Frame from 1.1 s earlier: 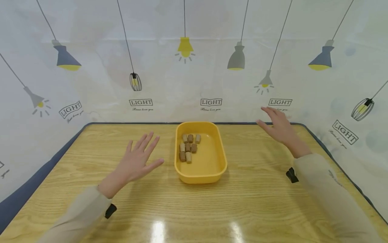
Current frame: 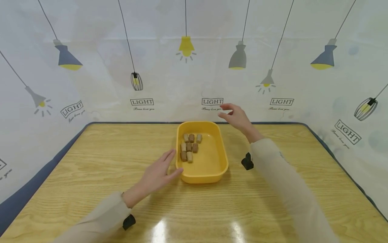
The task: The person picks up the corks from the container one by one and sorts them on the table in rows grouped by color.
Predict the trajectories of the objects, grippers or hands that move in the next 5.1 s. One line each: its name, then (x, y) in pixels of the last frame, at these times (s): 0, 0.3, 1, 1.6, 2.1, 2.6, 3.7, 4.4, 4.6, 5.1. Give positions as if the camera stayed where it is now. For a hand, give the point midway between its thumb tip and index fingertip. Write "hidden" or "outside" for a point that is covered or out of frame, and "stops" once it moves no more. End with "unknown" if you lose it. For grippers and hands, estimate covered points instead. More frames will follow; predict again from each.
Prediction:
light tan cork: (199, 138) (199, 138) (199, 138) (199, 138) (199, 138) (199, 138) (213, 125) (224, 133) (228, 134) (232, 139)
right hand: (219, 110) (210, 111) (198, 121) (197, 128) (198, 136) (199, 137) (212, 124) (224, 132) (226, 133) (231, 138)

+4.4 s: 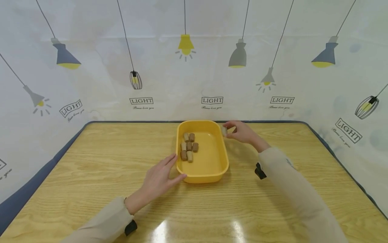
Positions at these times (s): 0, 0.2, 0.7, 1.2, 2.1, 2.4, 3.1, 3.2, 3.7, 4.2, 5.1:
light tan cork: (224, 132) (228, 133) (232, 138) (234, 140) stops
right hand: (223, 131) (226, 132) (231, 137) (233, 138) (234, 133) (225, 123) (194, 118) (192, 120) (188, 130) (186, 134) (187, 136)

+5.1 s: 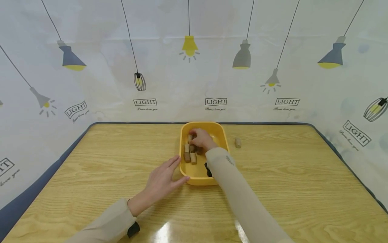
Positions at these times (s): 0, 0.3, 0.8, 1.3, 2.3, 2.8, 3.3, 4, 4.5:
light tan cork: (190, 138) (190, 137) (191, 130) (196, 124) (218, 129) (232, 132) (242, 138) (249, 142) (248, 143)
right hand: (190, 137) (190, 136) (192, 128) (196, 123) (217, 129) (230, 132) (241, 136) (246, 140) (247, 139)

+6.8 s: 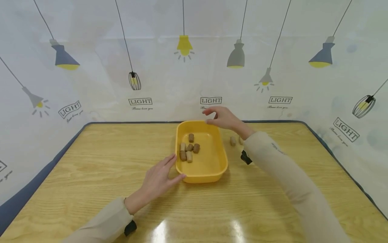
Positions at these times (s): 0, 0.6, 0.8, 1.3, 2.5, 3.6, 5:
light tan cork: (182, 146) (182, 146) (182, 146) (182, 146) (183, 147) (186, 135) (221, 130)
right hand: (204, 118) (185, 123) (184, 127) (184, 137) (183, 146) (188, 134) (219, 129)

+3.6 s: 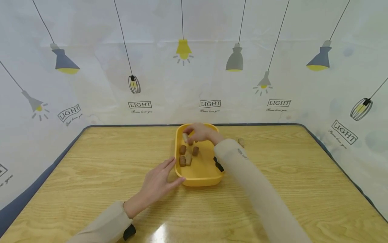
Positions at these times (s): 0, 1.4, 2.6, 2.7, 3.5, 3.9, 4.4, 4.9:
light tan cork: (186, 138) (220, 133) (253, 139) (254, 140) (251, 143) stops
right hand: (187, 136) (218, 132) (251, 136) (251, 137) (250, 140) (250, 140) (249, 139) (245, 133)

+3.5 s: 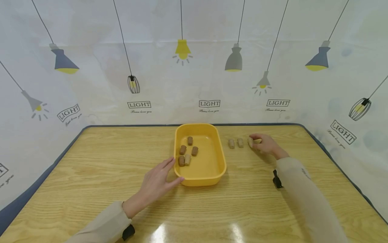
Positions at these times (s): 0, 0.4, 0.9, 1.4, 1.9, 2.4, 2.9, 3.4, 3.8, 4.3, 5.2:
right hand: (249, 140) (249, 140) (249, 139) (244, 133) (228, 132) (212, 132) (197, 126) (185, 130) (183, 140) (186, 150) (186, 158)

